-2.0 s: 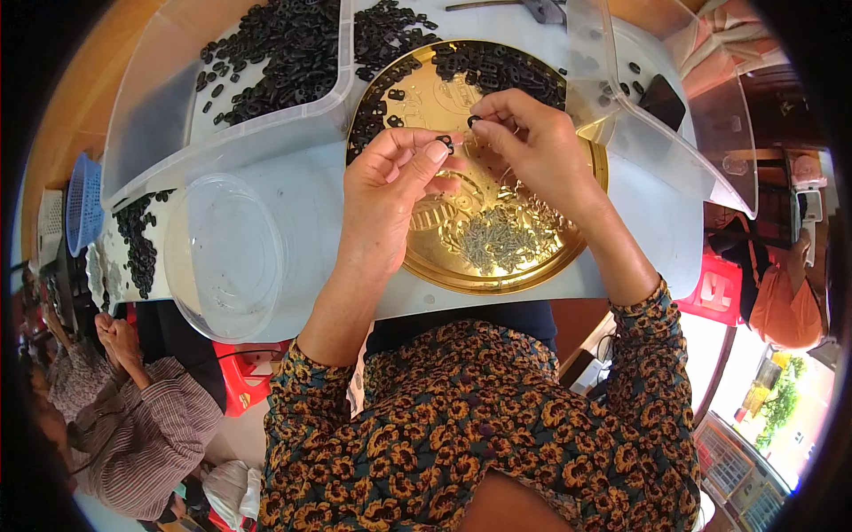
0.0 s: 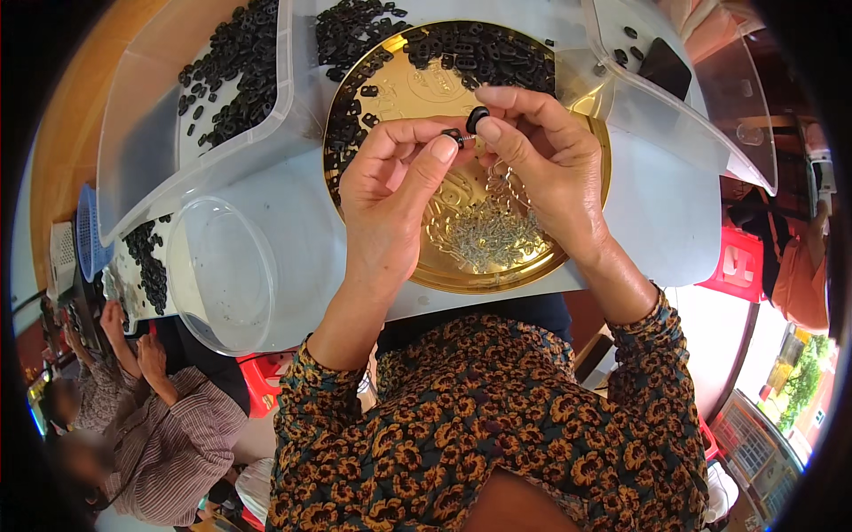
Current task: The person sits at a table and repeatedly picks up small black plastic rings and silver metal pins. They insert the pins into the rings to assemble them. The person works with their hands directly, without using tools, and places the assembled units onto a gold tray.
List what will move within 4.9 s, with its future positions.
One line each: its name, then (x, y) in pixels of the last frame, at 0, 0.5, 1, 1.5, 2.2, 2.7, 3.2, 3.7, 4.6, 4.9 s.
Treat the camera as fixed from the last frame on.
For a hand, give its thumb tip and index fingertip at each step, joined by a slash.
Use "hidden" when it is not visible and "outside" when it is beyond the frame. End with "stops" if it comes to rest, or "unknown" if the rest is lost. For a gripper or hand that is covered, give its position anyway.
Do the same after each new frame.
small black plastic inner ring: (453, 137) (444, 129) (444, 132) (445, 134) (436, 131) (441, 133) (445, 133) stops
left hand: (443, 144)/(450, 131) (436, 137)/(439, 125) (441, 138)/(442, 129) (443, 138)/(441, 130) (436, 139)/(431, 125) (439, 139)/(437, 131) (441, 140)/(440, 133) (447, 141)/(447, 135) stops
right hand: (488, 122)/(480, 100) (494, 125)/(478, 106) (488, 130)/(475, 108) (482, 131)/(468, 111) (475, 135)/(465, 111) (478, 131)/(469, 110) (482, 124)/(471, 105) (482, 129)/(473, 104) (485, 128)/(474, 109) (483, 133)/(475, 112)

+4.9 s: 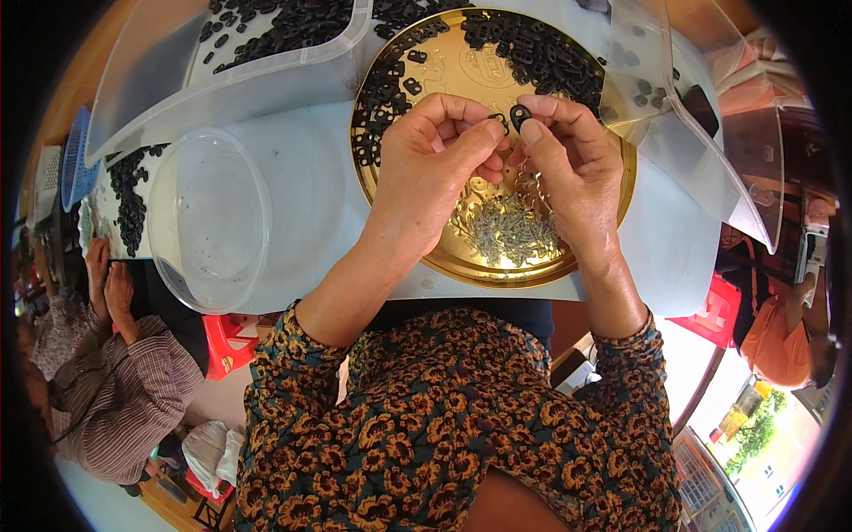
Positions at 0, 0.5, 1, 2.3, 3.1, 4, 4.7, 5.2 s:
small black plastic inner ring: (498, 122) (497, 125) (495, 123) (495, 126) (500, 123) (502, 120) (503, 134) (503, 144)
black oval plastic outer ring: (520, 117) (519, 120) (519, 120) (514, 118) (510, 122) (513, 119) (509, 128) (509, 135)
left hand: (497, 125)/(495, 125) (494, 128)/(496, 126) (494, 126)/(492, 123) (494, 134)/(489, 122) (500, 130)/(497, 120) (499, 128)/(493, 118) (493, 136)/(490, 125) (508, 155)/(506, 119)
right hand: (531, 127)/(525, 105) (534, 127)/(521, 108) (531, 127)/(522, 106) (531, 131)/(519, 107) (525, 136)/(513, 108) (539, 132)/(521, 108) (528, 145)/(516, 115) (540, 143)/(518, 96)

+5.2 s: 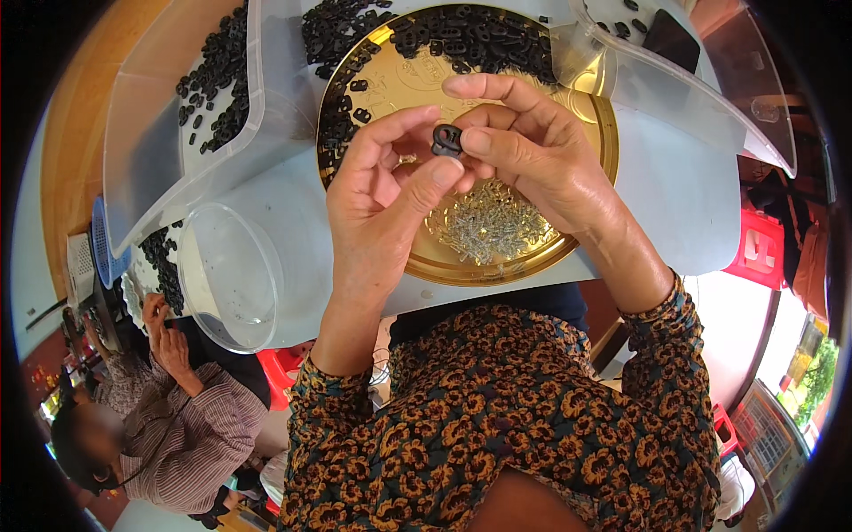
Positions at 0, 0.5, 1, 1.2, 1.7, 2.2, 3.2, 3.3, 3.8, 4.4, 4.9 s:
black oval plastic outer ring: (447, 138) (442, 177) (428, 164) (434, 166) (469, 160) hidden hidden hidden hidden hidden hidden
small black plastic inner ring: (358, 85) (358, 85) (358, 85) (358, 85) (358, 85) (358, 85) (380, 90) (384, 90) (409, 161) (381, 211) (379, 208)
pile of silver metal pins: (489, 225) (489, 225) (489, 225) (489, 225) (489, 225) (489, 225) (489, 225) (489, 225) (489, 225) (489, 225) (476, 208)
left hand: (448, 160)/(440, 124) (463, 196)/(453, 154) (456, 190)/(439, 139) (458, 193)/(445, 140) (445, 210)/(447, 151) (405, 195)/(415, 170) (412, 196)/(422, 171) (400, 187)/(409, 165) (407, 165)/(410, 147) (367, 216)/(374, 198) (366, 212)/(374, 199)
right hand: (480, 136)/(451, 94) (470, 178)/(437, 96) (485, 137)/(456, 132) (469, 154)/(447, 174) (497, 161)/(486, 155) (701, 48)/(697, 23) (404, 84)/(407, 74) (408, 87)/(412, 77) (441, 156)/(438, 137) (515, 241)/(499, 220) (484, 232)/(484, 217)

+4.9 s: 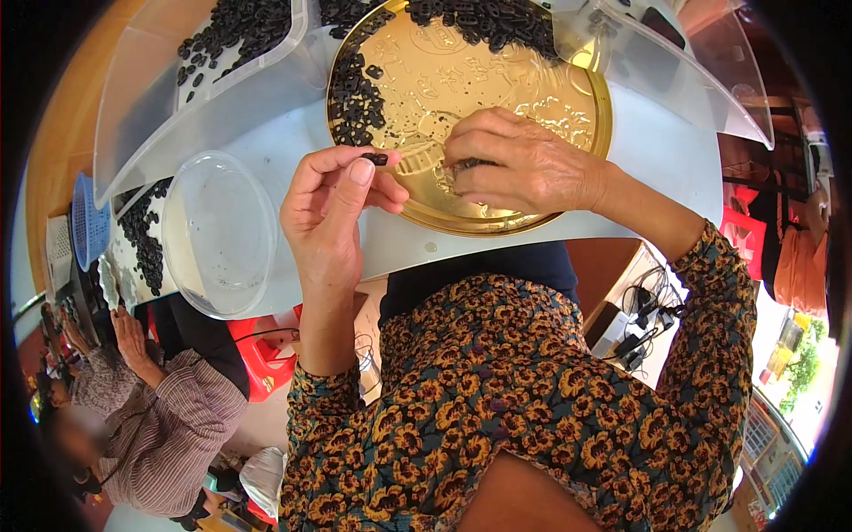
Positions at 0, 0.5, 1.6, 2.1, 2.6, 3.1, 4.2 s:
small black plastic inner ring: (374, 158) (374, 148) (363, 138) (369, 134) (412, 107) (421, 79) (429, 91)
pile of silver metal pins: (475, 165) (501, 155) stops
left hand: (358, 165)/(366, 153) (359, 151)/(367, 139) (352, 142)/(358, 127) (360, 140)/(368, 123) (406, 107)/(412, 99) (427, 92)/(421, 74) (444, 104)/(447, 89)
right hand: (478, 197)/(479, 181) (493, 89)/(492, 83) (428, 154)/(429, 143) (513, 68)/(521, 60) (502, 70)/(512, 65) (475, 81)/(465, 72) (458, 91)/(447, 78)

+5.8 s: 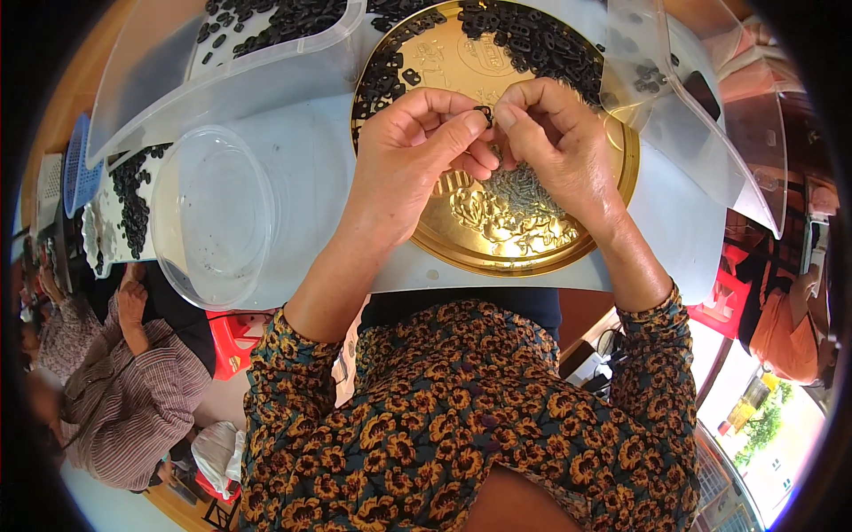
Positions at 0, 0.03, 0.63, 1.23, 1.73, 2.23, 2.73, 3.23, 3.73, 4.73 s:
small black plastic inner ring: (482, 116) (483, 115) (493, 122) (488, 113) (485, 115) (492, 122) (481, 120) (488, 125) (489, 126) (498, 133)
left hand: (478, 116)/(482, 112) (476, 115)/(481, 111) (484, 123)/(489, 118) (484, 115)/(486, 112) (482, 116)/(485, 115) (489, 126)/(487, 119) (477, 118)/(480, 117) (485, 126)/(485, 125) (485, 126)/(486, 125) (497, 132)/(494, 132)
right hand: (499, 116)/(502, 115) (500, 115)/(502, 114) (515, 123)/(522, 118) (502, 120)/(512, 121) (518, 129)/(521, 112) (516, 136)/(517, 128) (510, 130)/(515, 118) (515, 136)/(519, 126) (507, 127)/(504, 130) (522, 141)/(532, 131)

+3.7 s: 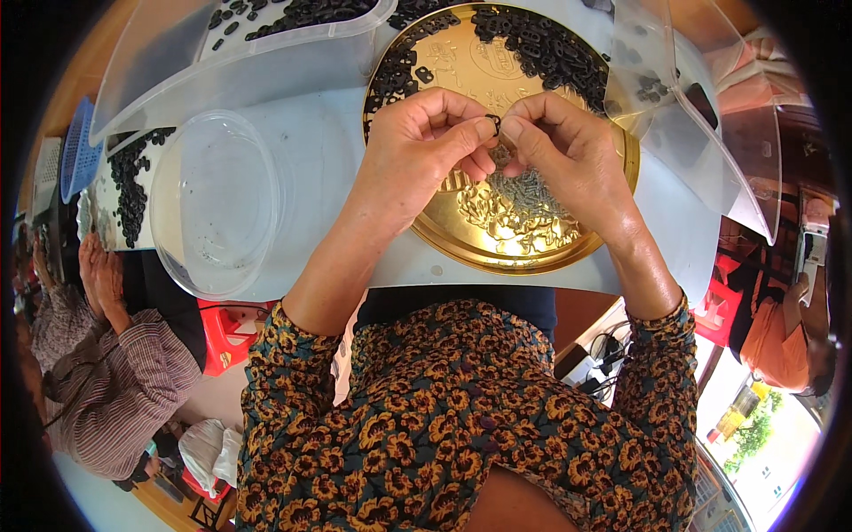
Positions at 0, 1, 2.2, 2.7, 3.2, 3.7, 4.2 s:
small black plastic inner ring: (493, 125) (502, 133) (500, 133) (493, 122) (482, 112) (474, 104) (476, 99)
small silver metal pin: (501, 125) hidden hidden hidden (497, 110) (488, 103) (491, 100)
black oval plastic outer ring: hidden hidden hidden hidden (490, 26) (505, 61) (511, 79)
left hand: (490, 124)/(489, 124) (502, 131)/(498, 131) (494, 130)/(498, 134) (491, 123)/(492, 125) (478, 111)/(479, 112) (469, 107)/(471, 105) (466, 101)/(475, 92)
right hand: (510, 126)/(507, 129) (525, 142)/(536, 132) (522, 142)/(531, 133) (506, 129)/(518, 125) (523, 46)/(506, 22) (511, 70)/(517, 56) (538, 82)/(518, 87)

